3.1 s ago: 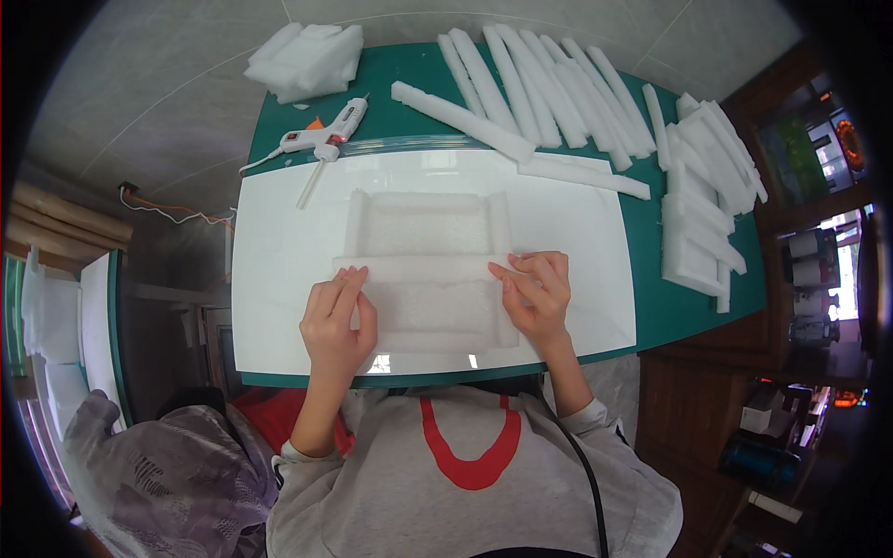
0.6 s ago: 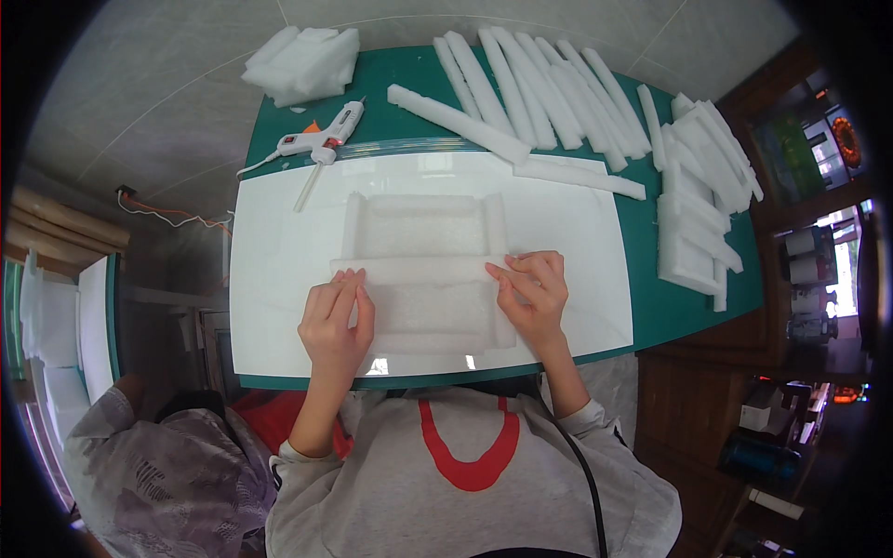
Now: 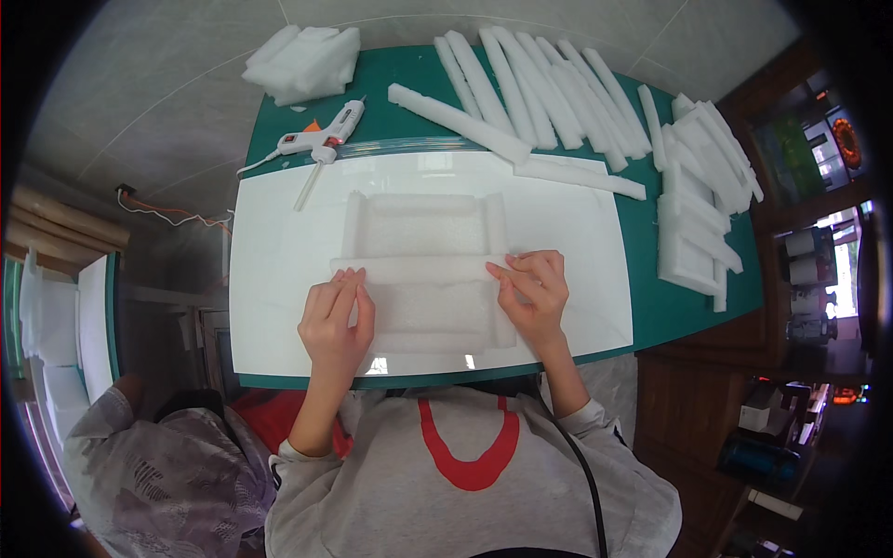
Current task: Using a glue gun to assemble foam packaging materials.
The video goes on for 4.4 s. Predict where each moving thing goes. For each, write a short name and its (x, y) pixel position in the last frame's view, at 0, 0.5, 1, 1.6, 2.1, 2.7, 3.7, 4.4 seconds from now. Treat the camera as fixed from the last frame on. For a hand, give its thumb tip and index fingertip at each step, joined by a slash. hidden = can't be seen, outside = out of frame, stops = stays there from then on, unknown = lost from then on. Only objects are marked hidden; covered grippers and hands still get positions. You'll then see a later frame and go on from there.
white foam tray with cross strip: (424, 273) (424, 274) (426, 274) (463, 255) (699, 214) (702, 230) (713, 230) (713, 230)
white foam tray: (303, 61) (303, 61) (303, 61) (303, 61) (303, 61) (303, 61) (267, 13) (434, 266)
left hand: (352, 287)/(360, 271) (355, 288)/(360, 272) (327, 308)/(308, 269) (387, 333)/(363, 285) (431, 333)/(420, 268) (292, 162)/(265, 121) (215, 50)/(235, 39) (389, 270)/(384, 213)

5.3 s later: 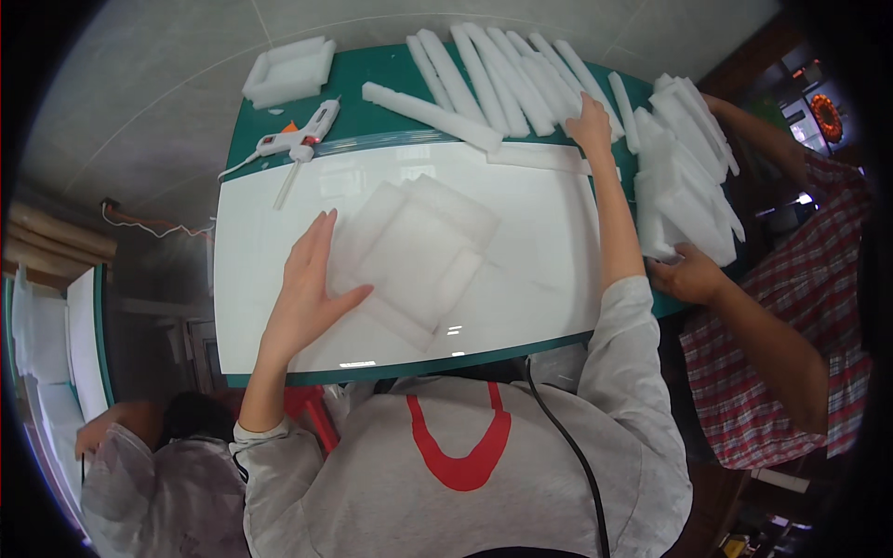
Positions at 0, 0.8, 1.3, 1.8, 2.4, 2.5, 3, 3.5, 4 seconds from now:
long white foam strip: (554, 93) (608, 36) (544, 13) (415, 239) (417, 233) (416, 234) (413, 232) (525, 82) (550, 92)
left hand: (358, 287)/(332, 212) (353, 326)/(317, 258) (375, 321)/(312, 267) (340, 279)/(314, 239) (354, 268)/(343, 229) (355, 270)/(343, 230) (341, 262)/(330, 234) (303, 258)/(299, 231) (324, 269)/(312, 235)
right hand: (569, 113)/(575, 96) (606, 48)/(593, 35) (529, 20)/outside (483, 244)/(465, 217) (504, 237)/(490, 225) (503, 236)/(491, 227) (500, 234)/(488, 216) (561, 137)/(571, 127) (490, 136)/(495, 119)

